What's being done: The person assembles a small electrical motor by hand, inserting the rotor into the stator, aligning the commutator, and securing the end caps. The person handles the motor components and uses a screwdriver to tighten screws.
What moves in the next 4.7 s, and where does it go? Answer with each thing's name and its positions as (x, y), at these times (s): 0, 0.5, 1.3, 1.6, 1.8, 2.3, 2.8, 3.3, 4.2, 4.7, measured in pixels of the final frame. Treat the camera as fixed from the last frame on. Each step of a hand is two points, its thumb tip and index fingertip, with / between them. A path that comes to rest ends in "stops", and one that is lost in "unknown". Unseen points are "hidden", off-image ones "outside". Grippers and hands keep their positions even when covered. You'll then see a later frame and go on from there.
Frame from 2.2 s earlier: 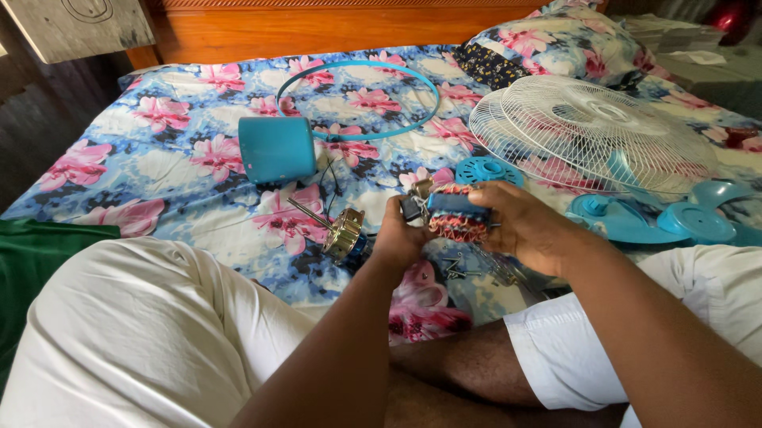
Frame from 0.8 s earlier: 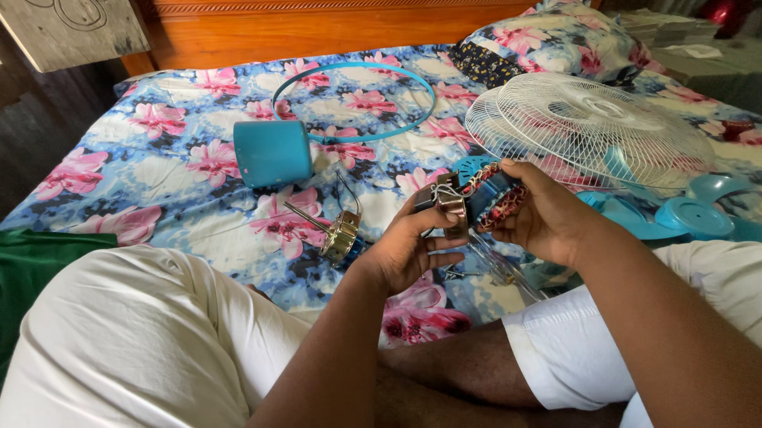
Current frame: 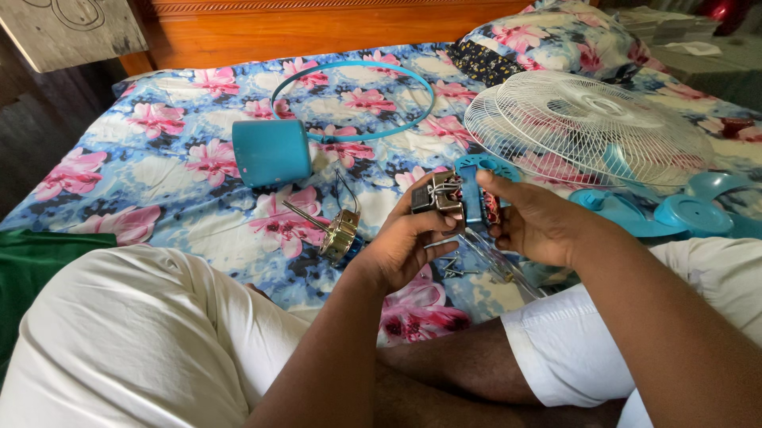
blue motor stator with copper windings: (476, 202) (477, 199) (471, 199) (468, 201) (473, 209) (479, 204) (478, 206) (477, 211) (477, 215) (460, 214)
brass rear end cap with black capacitor: (443, 197) (443, 197) (441, 198) (438, 199) (444, 213) (450, 208) (450, 205) (449, 207) (448, 208) (432, 214)
left hand: (450, 224)/(443, 175) (450, 225)/(443, 173) (448, 228)/(440, 174) (445, 225)/(440, 178) (447, 219)/(462, 206) (437, 189)/(456, 213) (455, 180)/(426, 202) (456, 188)/(418, 204) (470, 191)/(415, 201) (426, 181)/(434, 232)
right hand: (485, 177)/(476, 193) (479, 177)/(475, 194) (473, 175)/(465, 198) (470, 175)/(460, 203) (473, 171)/(461, 213) (486, 163)/(471, 205) (483, 176)/(456, 210) (478, 172)/(448, 213) (478, 181)/(450, 216) (469, 175)/(451, 231)

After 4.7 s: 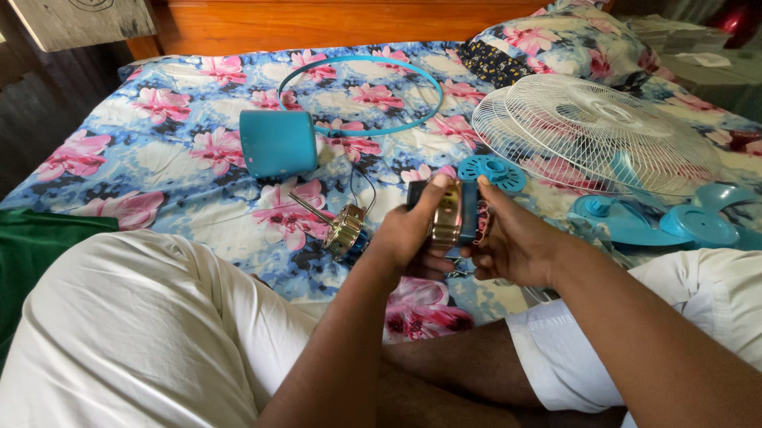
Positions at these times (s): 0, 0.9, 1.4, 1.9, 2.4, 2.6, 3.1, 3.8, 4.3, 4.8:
blue motor stator with copper windings: (472, 214) (450, 197) (447, 199) (445, 195) (446, 194) (447, 193) (455, 202) (360, 130) (187, 108) (245, 151)
brass rear end cap with black capacitor: (443, 213) (438, 237) (438, 241) hidden hidden hidden hidden hidden hidden hidden
rotor with steel shaft: (356, 241) (356, 241) (356, 241) (356, 241) (356, 241) (356, 241) (356, 241) (350, 238) (345, 235) (335, 246)
brass vented front end cap: (345, 231) (345, 231) (345, 231) (345, 231) (345, 231) (345, 231) (345, 231) (342, 232) (340, 233) (334, 246)
left hand: (439, 179)/(443, 231) (415, 190)/(466, 227) (413, 187)/(466, 223) (412, 183)/(458, 219) (407, 180)/(465, 214) (409, 180)/(467, 213) (426, 181)/(451, 199) (329, 109)/(364, 107) (139, 90)/(176, 98) (208, 129)/(233, 141)
right hand: (482, 175)/(462, 230) (451, 231)/(444, 177) (449, 234)/(442, 170) (446, 232)/(448, 164) (446, 237)/(445, 161) (448, 235)/(449, 162) (447, 240)/(452, 175) (446, 213)/(451, 191) (342, 253)/(359, 194) (344, 278)/(346, 215)

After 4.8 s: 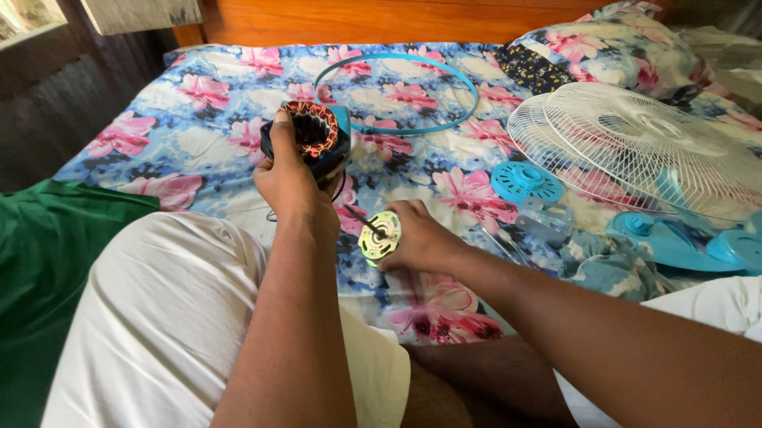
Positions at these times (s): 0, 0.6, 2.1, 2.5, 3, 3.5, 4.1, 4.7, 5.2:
blue motor stator with copper windings: (307, 134) (423, 173) (472, 226) (484, 239) (484, 238) (479, 230) (484, 231) (488, 233) (472, 230)
rotor with steel shaft: (381, 235) (504, 158) (495, 195) (506, 214) (502, 211) (498, 202) (501, 193) (502, 190) (483, 226)
brass vented front end cap: (380, 235) (519, 137) (495, 188) (508, 213) (506, 208) (502, 199) (507, 182) (513, 180) (654, 57)
left hand: (277, 110)/(295, 124) (392, 142)/(418, 161) (437, 191)/(444, 216) (459, 198)/(454, 222) (453, 195)/(456, 218) (448, 191)/(453, 216) (467, 192)/(485, 221) (487, 201)/(493, 230) (484, 207)/(449, 227)
right hand: (384, 268)/(389, 206) (534, 149)/(514, 137) (495, 210)/(493, 177) (558, 155)/(536, 169) (545, 150)/(518, 168) (524, 160)/(513, 160) (493, 205)/(517, 135) (496, 196)/(520, 133) (671, 77)/(687, 33)

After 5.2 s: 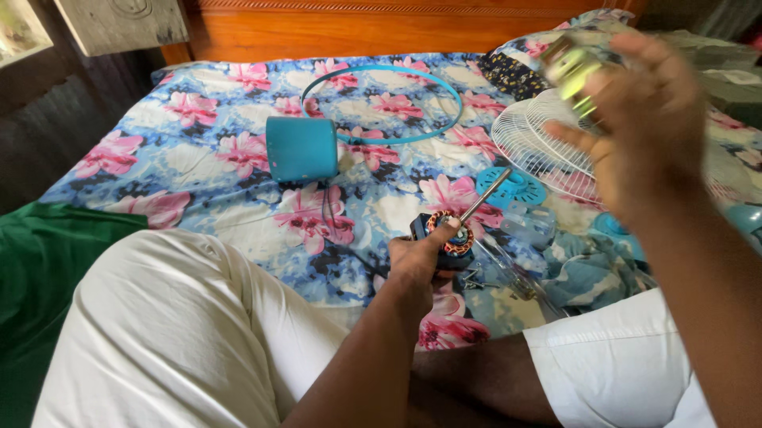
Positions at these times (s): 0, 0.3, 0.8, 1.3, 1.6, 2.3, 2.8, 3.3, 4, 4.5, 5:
blue motor stator with copper windings: (445, 239) (455, 230) (447, 220) (449, 220) (450, 222) (452, 227) (446, 232) (453, 220) (467, 229) stops
rotor with steel shaft: (455, 234) (461, 221) (457, 215) (465, 193) (471, 198) (454, 215) (450, 220) (451, 205) (468, 220) stops
brass vented front end cap: (576, 77) (543, 152) (497, 258) stops
left hand: (455, 216)/(425, 237) (454, 209)/(452, 222) (452, 206)/(424, 217) (416, 191)/(436, 205) (420, 196)/(426, 214) (424, 200)/(427, 220) (430, 203)/(418, 224) (430, 199)/(457, 206) (449, 211)/(450, 219) (453, 209)/(452, 213) (460, 201)/(463, 211)
right hand: (603, 91)/(616, 50) (492, 230)/(506, 212) (481, 185)/(472, 189) (516, 150)/(504, 155) (521, 154)/(509, 158) (476, 185)/(469, 187) (468, 188)/(460, 192) (488, 197)/(474, 205) (486, 211)/(473, 219) (489, 207)/(473, 215) (485, 210)/(469, 210)

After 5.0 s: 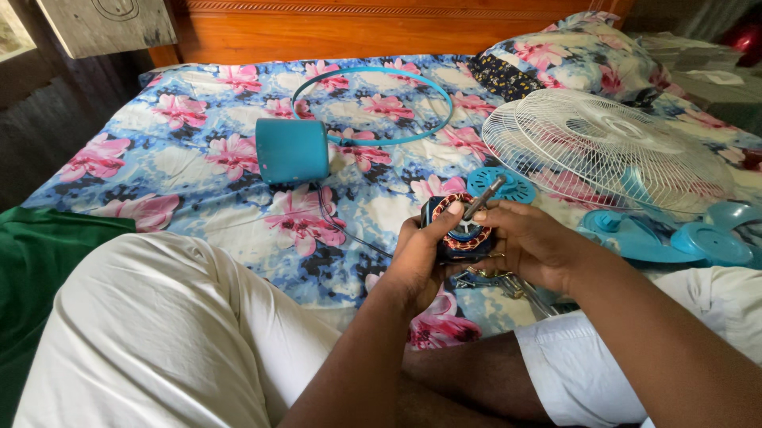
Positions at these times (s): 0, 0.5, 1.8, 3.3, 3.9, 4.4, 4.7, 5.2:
blue motor stator with copper windings: (460, 231) (452, 225) (417, 209) (438, 200) (425, 237) (437, 239) (445, 238) (443, 250)
brass rear end cap with black capacitor: hidden hidden (391, 188) (413, 177) (403, 218) (420, 214) (430, 219) (429, 220)
rotor with steel shaft: (464, 225) (457, 219) (429, 222) (452, 221) (436, 242) (451, 249) (462, 263) (461, 265)
left hand: (455, 204)/(458, 213) (445, 202)/(429, 217) (391, 176)/(390, 185) (417, 174)/(408, 178) (392, 214)/(419, 212) (418, 207)/(426, 222) (424, 209)/(423, 229) (410, 203)/(427, 219)
right hand: (480, 213)/(464, 212) (478, 208)/(472, 198) (448, 240)/(452, 249) (457, 232)/(461, 231) (462, 248)/(450, 245) (447, 229)/(458, 252) (439, 242)/(451, 264) (442, 254)/(453, 260)

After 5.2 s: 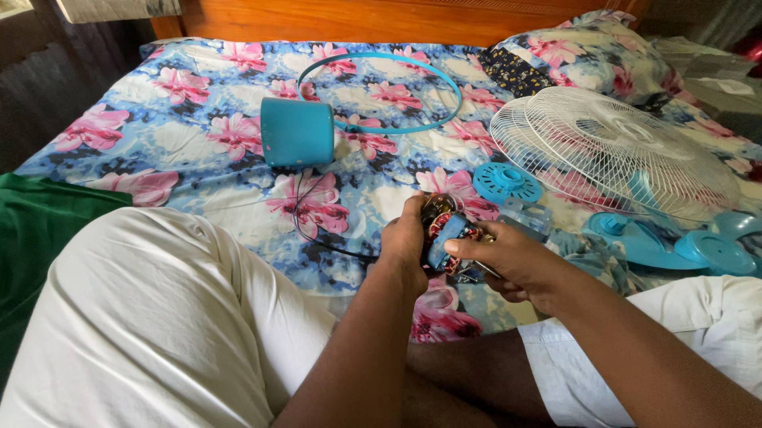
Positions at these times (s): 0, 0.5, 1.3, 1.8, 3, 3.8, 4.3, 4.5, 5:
blue motor stator with copper windings: (451, 241) (452, 228) (459, 228) (444, 239) (439, 214) (449, 227) (459, 224) (471, 233) (460, 233)
brass rear end cap with black capacitor: (437, 210) (437, 195) (452, 200) (430, 211) (428, 186) hidden hidden hidden hidden
rotor with steel shaft: (469, 258) (472, 249) (473, 249) (453, 247) (451, 221) (459, 232) (454, 215) (469, 213) (462, 217)
left hand: (419, 192)/(435, 209) (405, 184)/(432, 187) (428, 195)/(442, 201) (418, 199)/(437, 213) (412, 178)/(412, 196) (430, 191)/(437, 207) (426, 188)/(478, 216) (448, 189)/(479, 222) (448, 197)/(457, 227)
right hand: (451, 245)/(460, 252) (453, 234)/(456, 220) (463, 223)/(476, 240) (457, 210)/(452, 230) (476, 239)/(466, 254) (481, 232)/(461, 250) (486, 203)/(470, 216) (490, 203)/(469, 223) (481, 216)/(474, 210)

